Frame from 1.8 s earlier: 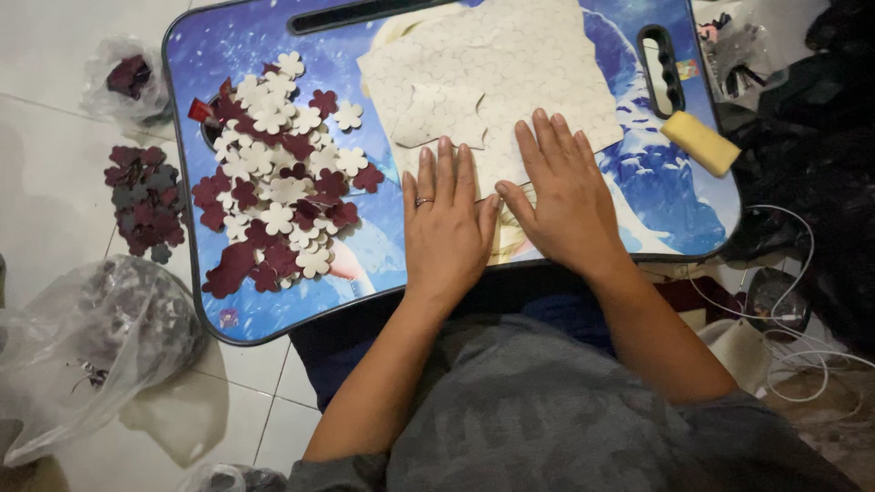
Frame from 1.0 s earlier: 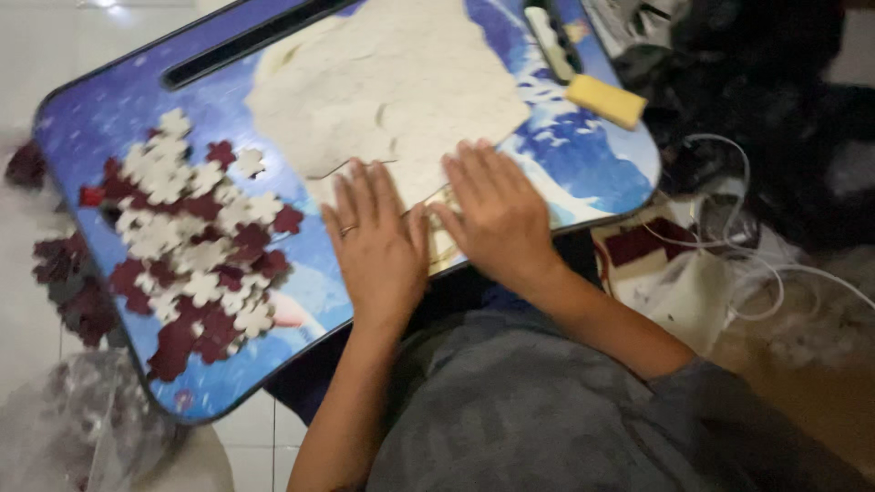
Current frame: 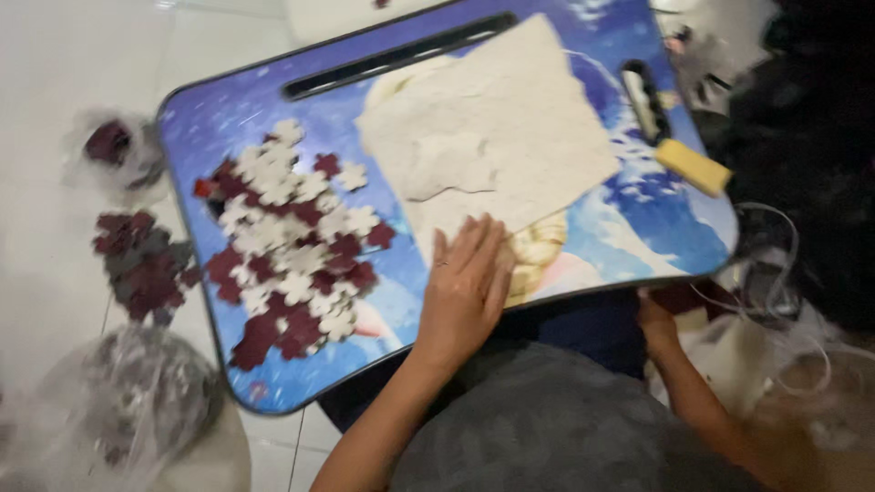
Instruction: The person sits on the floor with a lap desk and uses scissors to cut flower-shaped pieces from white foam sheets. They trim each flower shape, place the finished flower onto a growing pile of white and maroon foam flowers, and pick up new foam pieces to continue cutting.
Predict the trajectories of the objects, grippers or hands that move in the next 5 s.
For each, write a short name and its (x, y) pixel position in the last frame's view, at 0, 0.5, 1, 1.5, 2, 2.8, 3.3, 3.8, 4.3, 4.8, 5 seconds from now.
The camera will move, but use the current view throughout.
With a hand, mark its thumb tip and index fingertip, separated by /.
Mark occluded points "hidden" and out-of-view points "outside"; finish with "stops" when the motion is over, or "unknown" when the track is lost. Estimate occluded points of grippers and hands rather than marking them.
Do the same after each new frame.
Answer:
red-handled scissors: hidden hidden hidden (534, 285) (580, 290) (584, 295) (571, 310) (570, 307) (563, 286) (574, 293) (571, 310)
white and maroon foam piece with flower shape: (256, 342) (242, 335) (249, 341) (430, 213) (552, 189) (527, 214) (489, 206) (501, 215) (544, 241) (538, 244) (511, 226)
left hand: (505, 266)/(495, 223) (273, 334)/(240, 317) (239, 358)/(226, 354) (402, 228)/(390, 209) (518, 208)/(510, 184) (513, 243)/(502, 215) (469, 232)/(450, 209) (481, 242)/(463, 215) (528, 265)/(506, 231) (521, 265)/(501, 233) (493, 253)/(473, 226)

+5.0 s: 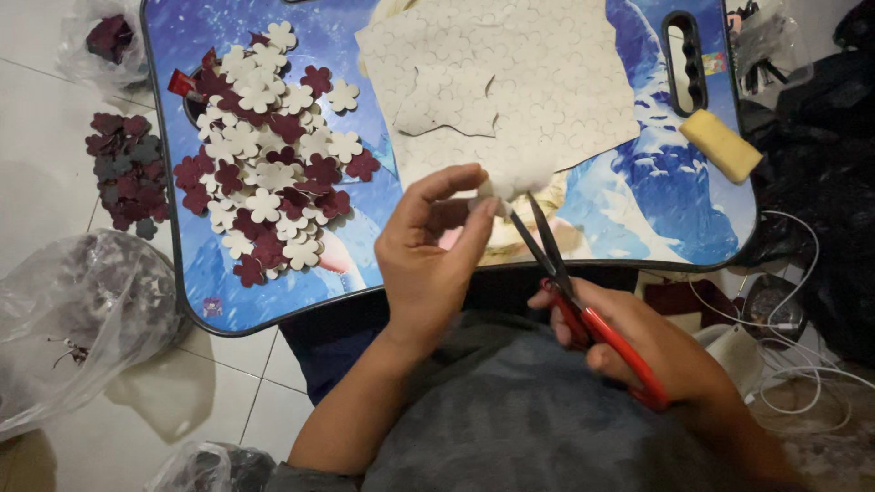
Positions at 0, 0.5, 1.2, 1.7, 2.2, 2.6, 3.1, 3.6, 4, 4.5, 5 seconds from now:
red-handled scissors: (563, 284) (567, 284) (568, 282) (573, 268) (570, 262) (566, 261) (565, 261) (567, 269) stops
white and maroon foam piece with flower shape: (514, 179) (497, 164) (521, 187) (542, 230) (536, 225) (533, 226) (528, 219) (533, 224) (534, 225) (530, 222) (525, 220)
left hand: (490, 207)/(473, 173) (467, 196)/(454, 164) (492, 210)/(477, 173) (529, 236)/(519, 182) (527, 231)/(506, 166) (520, 227)/(486, 155) (520, 226)/(480, 156) (531, 235)/(501, 169) (533, 236)/(504, 166) (525, 230)/(490, 159) (517, 224)/(479, 153)
right hand: (590, 355)/(538, 302) (599, 351)/(549, 313) (601, 337)/(544, 309) (605, 331)/(535, 278) (612, 333)/(541, 289) (610, 331)/(549, 302) (603, 334)/(549, 304) (605, 343)/(533, 281) (608, 339)/(539, 291) (604, 337)/(550, 308) (604, 338)/(559, 317)

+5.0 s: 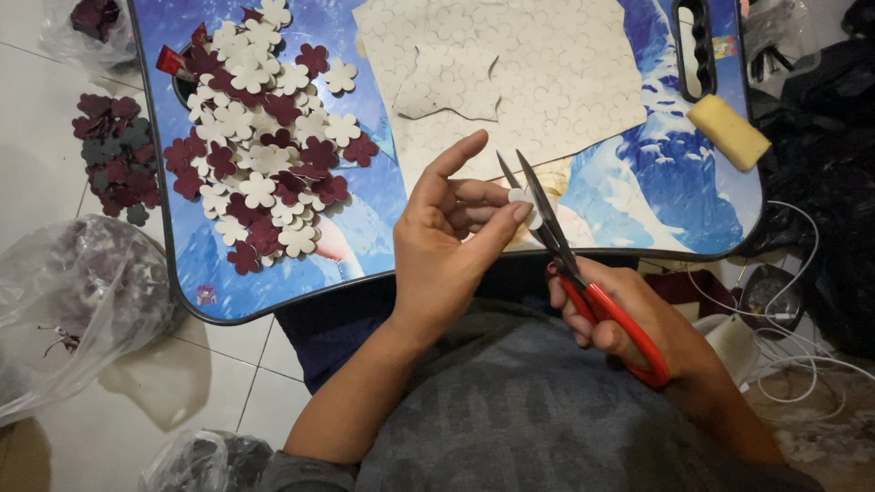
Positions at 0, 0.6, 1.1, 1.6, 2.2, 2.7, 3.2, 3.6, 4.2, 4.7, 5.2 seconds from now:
red-handled scissors: (565, 257) (561, 258) (573, 266) (575, 265) (576, 263) (582, 266) (583, 266) (581, 263) stops
white and maroon foam piece with flower shape: (526, 206) (520, 208) (547, 221) (560, 223) (559, 219) (569, 230) (562, 233) (556, 234) (554, 238) (553, 237) (545, 237)
left hand: (519, 210)/(480, 136) (516, 209)/(484, 142) (543, 232)/(530, 196) (545, 229)/(543, 226) (550, 227)/(543, 208) (563, 241)/(555, 210) (555, 239)/(550, 213) (546, 234)/(548, 217) (541, 230)/(550, 217) (542, 233)/(545, 215) (532, 230)/(522, 197)
right hand: (607, 326)/(559, 306) (597, 323)/(555, 306) (622, 327)/(541, 286) (617, 326)/(539, 282) (606, 330)/(550, 290) (619, 335)/(545, 262) (628, 330)/(543, 273) (630, 323)/(555, 296) (627, 331)/(543, 288) (626, 326)/(553, 299) (631, 328)/(557, 304)

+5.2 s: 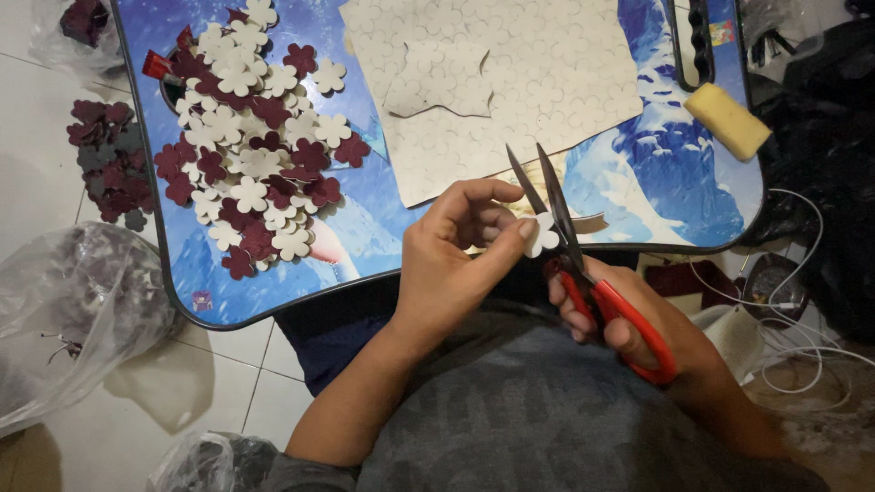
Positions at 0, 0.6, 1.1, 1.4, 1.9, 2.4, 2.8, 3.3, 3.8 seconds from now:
white and maroon foam piece with flower shape: (540, 234) (529, 228) (528, 219) (530, 224) (532, 225) (531, 222) (524, 219) (519, 211) (514, 206)
left hand: (527, 227)/(516, 193) (516, 215)/(504, 182) (532, 225)/(511, 173) (537, 232)/(513, 174) (540, 234)/(514, 173) (536, 230)/(510, 169) (527, 225)/(501, 178) (515, 216)/(512, 182) (508, 209)/(512, 177)
right hand: (628, 325)/(555, 300) (630, 327)/(569, 315) (619, 332)/(548, 291) (613, 328)/(545, 286) (615, 328)/(547, 287) (619, 327)/(555, 297) (614, 328)/(564, 303) (617, 324)/(550, 283) (599, 333)/(541, 278)

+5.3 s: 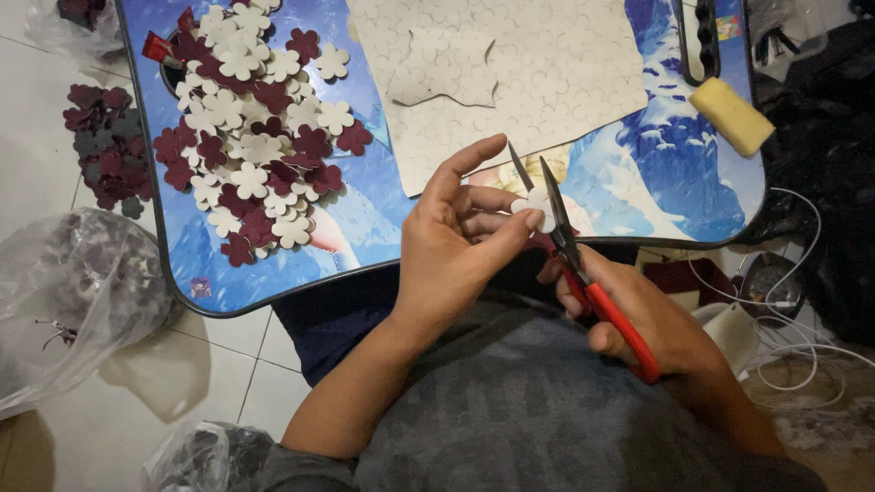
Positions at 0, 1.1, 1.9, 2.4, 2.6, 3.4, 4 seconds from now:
red-handled scissors: (569, 253) (569, 255) (577, 262) (584, 260) (583, 260) (590, 254) (575, 254)
white and maroon foam piece with flower shape: (535, 210) (529, 213) (545, 216) (560, 224) (560, 227) (541, 214) (539, 231)
left hand: (530, 219)/(498, 141) (523, 214)/(487, 138) (539, 224)/(512, 154) (561, 238)/(549, 213) (561, 241)/(550, 221) (540, 222)/(543, 204) (527, 225)/(534, 212)
right hand: (605, 336)/(546, 279) (614, 335)/(568, 307) (624, 332)/(549, 286) (639, 330)/(555, 289) (629, 330)/(556, 290) (629, 321)/(560, 284) (621, 335)/(556, 289)

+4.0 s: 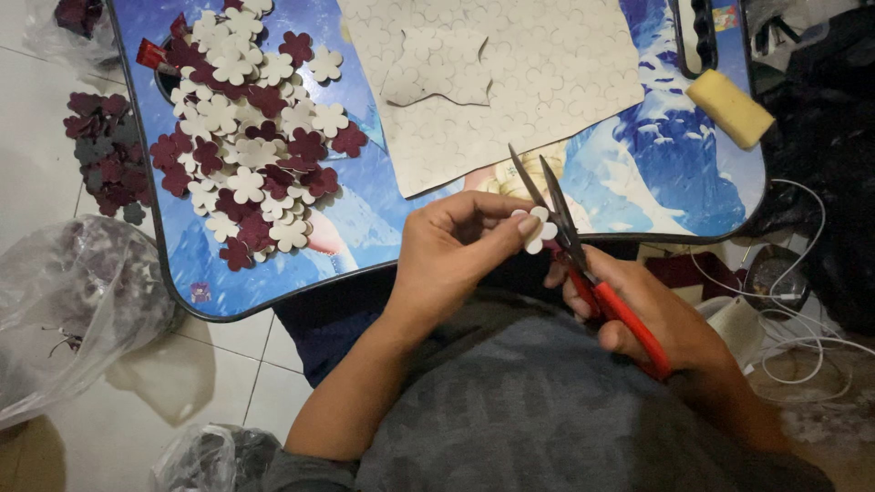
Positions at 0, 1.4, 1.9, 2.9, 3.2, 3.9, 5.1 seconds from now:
red-handled scissors: (573, 251) (581, 248) (606, 214) (612, 218) (602, 235) (579, 243) (575, 246)
white and maroon foam piece with flower shape: (536, 228) (528, 224) (488, 166) (343, 73) stops
white and maroon foam scrap: (552, 246) (552, 246) (552, 246) (559, 225) (528, 164) (537, 194) (536, 207)
left hand: (524, 223)/(531, 209) (511, 217)/(516, 206) (473, 191)/(464, 150) (543, 240)/(555, 222) (519, 178)/(508, 133) (528, 205)/(527, 168) (526, 216)/(522, 169)
right hand: (619, 332)/(555, 286) (609, 324)/(586, 295) (637, 267)/(590, 262) (642, 271)/(590, 257) (637, 305)/(572, 259) (613, 317)/(544, 256) (609, 321)/(562, 288)

